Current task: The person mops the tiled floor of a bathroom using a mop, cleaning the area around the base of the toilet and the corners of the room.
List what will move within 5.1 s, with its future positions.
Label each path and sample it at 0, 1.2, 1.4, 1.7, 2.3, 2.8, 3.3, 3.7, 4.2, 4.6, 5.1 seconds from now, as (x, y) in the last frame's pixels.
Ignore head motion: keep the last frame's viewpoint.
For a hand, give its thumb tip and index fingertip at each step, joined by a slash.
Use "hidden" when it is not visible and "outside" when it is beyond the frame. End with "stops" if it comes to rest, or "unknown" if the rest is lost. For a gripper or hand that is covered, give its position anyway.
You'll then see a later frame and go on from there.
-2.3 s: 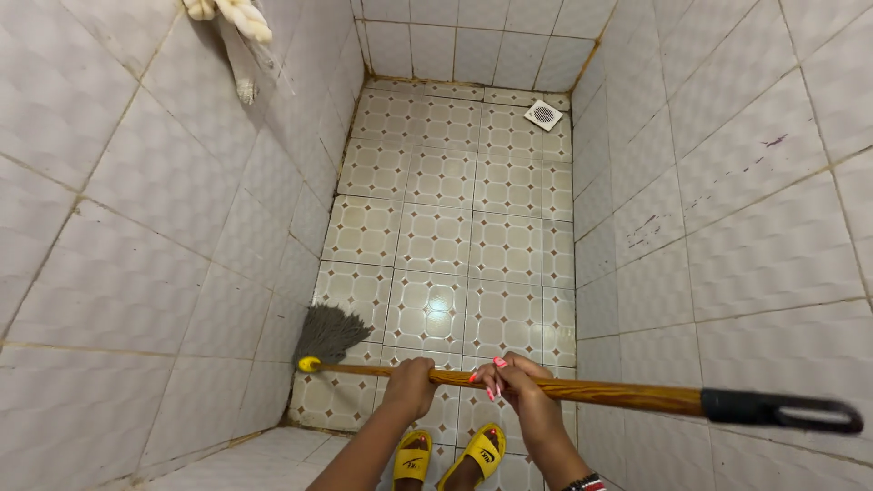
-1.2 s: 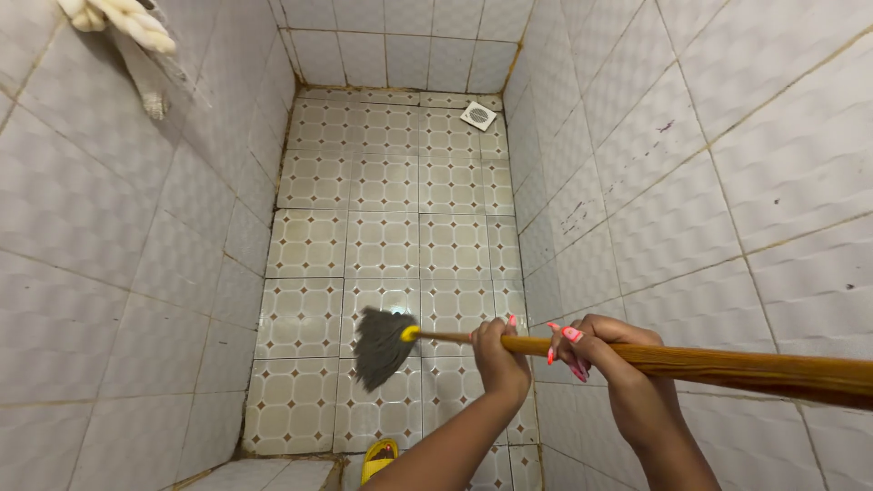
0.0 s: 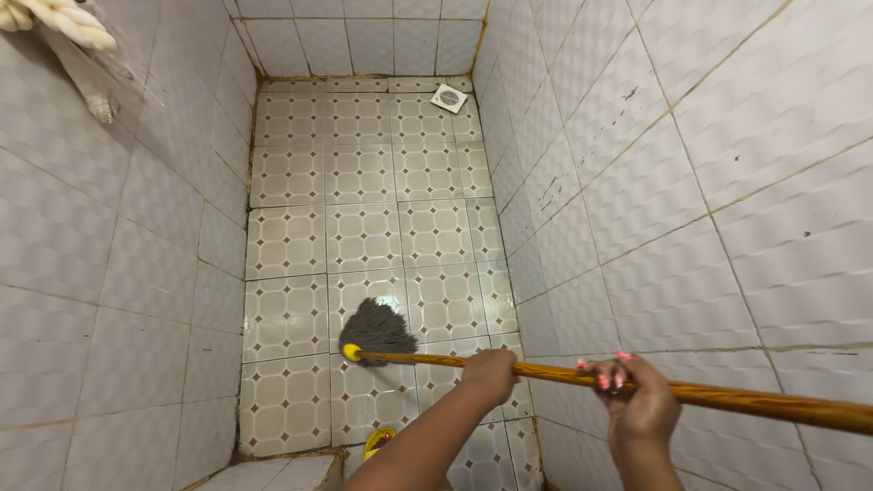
string mop with wooden handle: (535, 371) (465, 344) (489, 328) (529, 314) (583, 343) (506, 377) (405, 376) (413, 371) (498, 327) (564, 317) (645, 346)
left hand: (517, 380)/(508, 377) (447, 333)/(446, 345) (472, 317)/(470, 325) (520, 309)/(517, 309) (576, 361)/(560, 353) (480, 377)/(475, 374) (393, 376)/(388, 378) (412, 370)/(409, 381) (488, 329)/(483, 335) (560, 312)/(542, 324) (631, 359)/(617, 353)
right hand: (626, 354)/(628, 379) (500, 309)/(514, 340) (528, 300)/(548, 332) (566, 297)/(567, 332) (683, 315)/(680, 326) (583, 369)/(577, 385) (452, 365)/(456, 391) (454, 336)/(454, 362) (555, 290)/(558, 322) (630, 291)/(638, 331) (735, 329)/(730, 367)

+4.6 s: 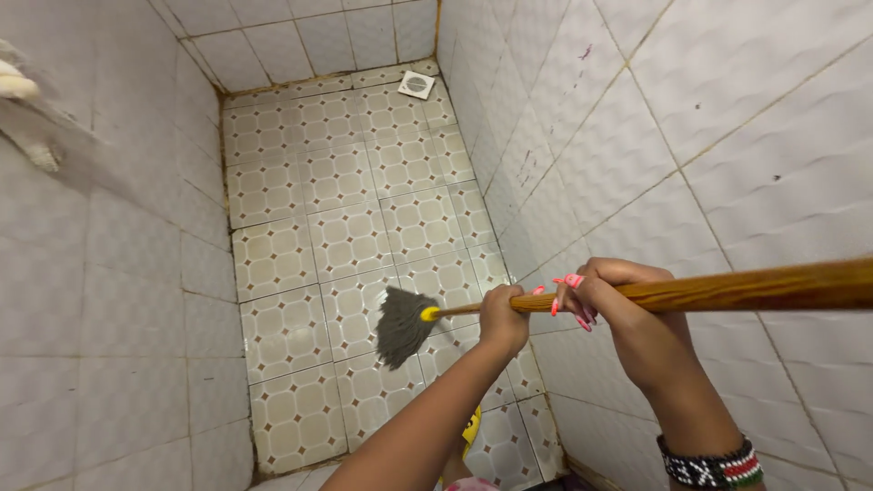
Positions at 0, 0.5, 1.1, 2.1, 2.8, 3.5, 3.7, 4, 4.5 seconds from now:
string mop with wooden handle: (532, 303) (621, 319) (608, 345) (412, 365) (492, 315) (600, 311) (624, 316) (624, 335) (533, 357)
left hand: (536, 294)/(520, 309) (616, 330)/(602, 326) (594, 364)/(575, 353) (408, 350)/(402, 359) (468, 299)/(476, 307) (601, 324)/(588, 327) (617, 337)/(594, 333) (609, 355)/(592, 348) (519, 372)/(506, 361)
right hand: (580, 274)/(592, 316) (697, 297)/(696, 338) (710, 320)/(712, 344) (439, 344)/(449, 373) (521, 309)/(553, 339) (669, 275)/(654, 308) (713, 282)/(700, 302) (734, 310)/(725, 312) (610, 331)/(610, 351)

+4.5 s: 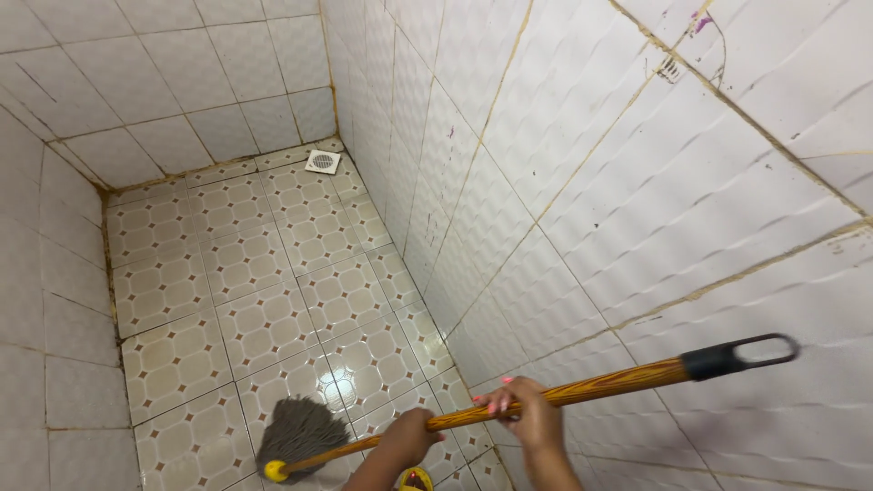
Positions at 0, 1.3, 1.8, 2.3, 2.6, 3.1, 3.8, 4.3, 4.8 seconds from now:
string mop with wooden handle: (450, 420) outside (413, 420) (492, 362) (531, 375) (559, 414) (405, 490) outside outside
left hand: (443, 438)/(431, 429) (326, 466)/(320, 474) (398, 394)/(402, 402) (488, 348)/(480, 355) (522, 372)/(516, 369) (555, 422)/(538, 420) (398, 489)/(383, 484) outside outside
right hand: (509, 379)/(512, 399) (307, 471)/(335, 488) (436, 414)/(458, 438) (523, 380)/(542, 407) (566, 372)/(572, 402) (638, 375)/(644, 407) (455, 458)/(463, 482) outside outside

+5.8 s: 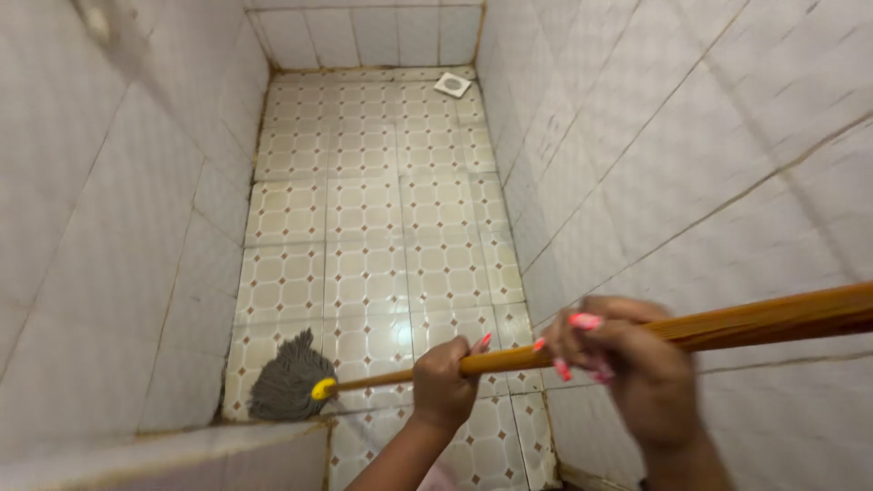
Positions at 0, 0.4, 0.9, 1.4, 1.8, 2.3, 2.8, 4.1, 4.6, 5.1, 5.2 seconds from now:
string mop with wooden handle: (491, 361) outside outside outside outside outside outside outside outside outside outside
left hand: (489, 345)/(468, 365) (532, 442)/(510, 465) (544, 483)/outside outside outside outside outside outside outside outside outside
right hand: (599, 319)/(617, 364) outside outside outside outside outside outside outside outside outside outside

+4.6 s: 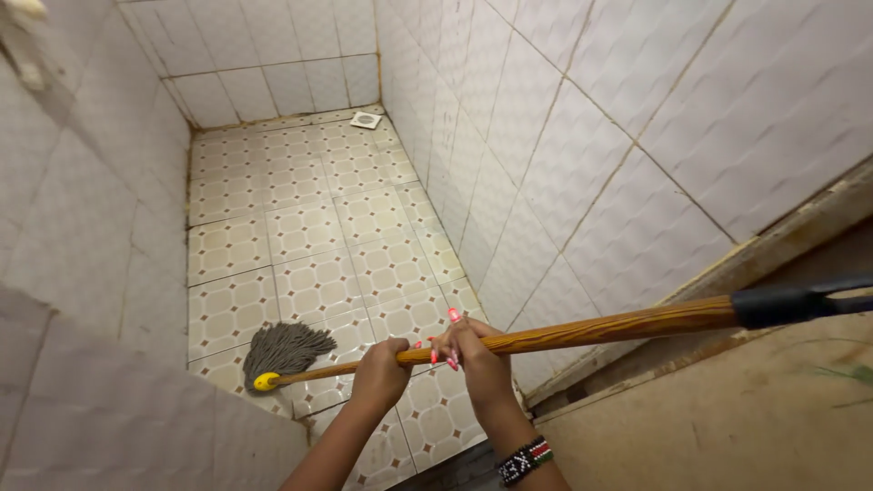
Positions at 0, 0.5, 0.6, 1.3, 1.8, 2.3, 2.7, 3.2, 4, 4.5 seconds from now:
string mop with wooden handle: (415, 357) (421, 370) (429, 367) (499, 338) (550, 322) (617, 338) (605, 353) (519, 344) (428, 375) (444, 363)
left hand: (413, 354)/(407, 358) (417, 351)/(409, 370) (426, 349)/(420, 367) (488, 313)/(489, 333) (558, 313)/(547, 318) (611, 350)/(606, 342) (588, 364)/(591, 359) (512, 350)/(509, 348) (420, 367)/(409, 377) (435, 348)/(426, 368)
right hand: (459, 320)/(459, 351) (454, 318)/(465, 360) (465, 316)/(478, 361) (540, 298)/(542, 345) (582, 298)/(585, 339) (693, 293)/(693, 333) (694, 314)/(693, 351) (585, 308)/(578, 347) (474, 338)/(482, 363) (490, 320)/(501, 352)

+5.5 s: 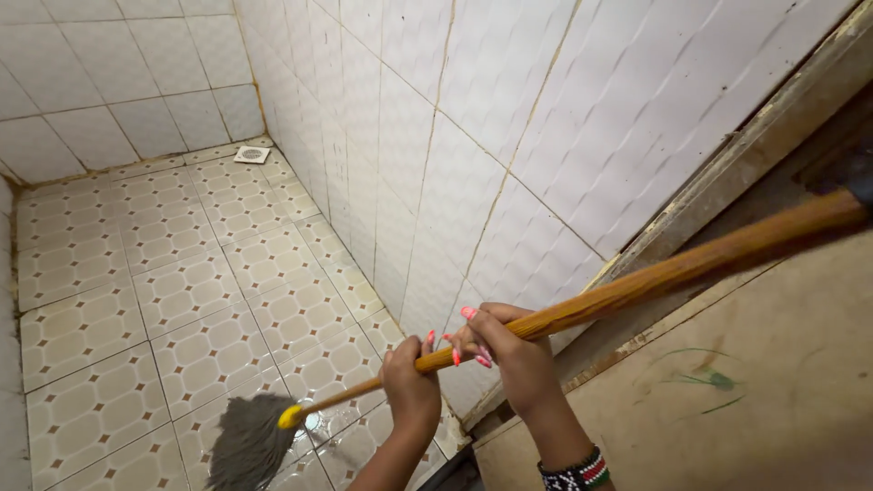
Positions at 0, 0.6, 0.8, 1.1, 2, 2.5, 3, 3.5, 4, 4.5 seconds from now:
string mop with wooden handle: (435, 361) (488, 358) (507, 364) (505, 369) (420, 418) (354, 430) (275, 488) (289, 490) (339, 447) (456, 443)
left hand: (428, 342)/(423, 361) (498, 358)/(488, 360) (513, 370)/(502, 370) (509, 376)/(500, 374) (415, 416)/(413, 413) (358, 422)/(355, 422) (282, 459)/(277, 480) (289, 463)/(288, 485) (347, 407)/(344, 430) (477, 420)/(466, 425)
right hand: (473, 311)/(486, 350) (530, 327)/(522, 358) (554, 322)/(562, 365) (554, 323)/(563, 366) (474, 365)/(477, 407) (400, 383)/(399, 425) (302, 447)/outside (312, 444)/(332, 490) (351, 432)/(364, 475) (479, 449)/outside

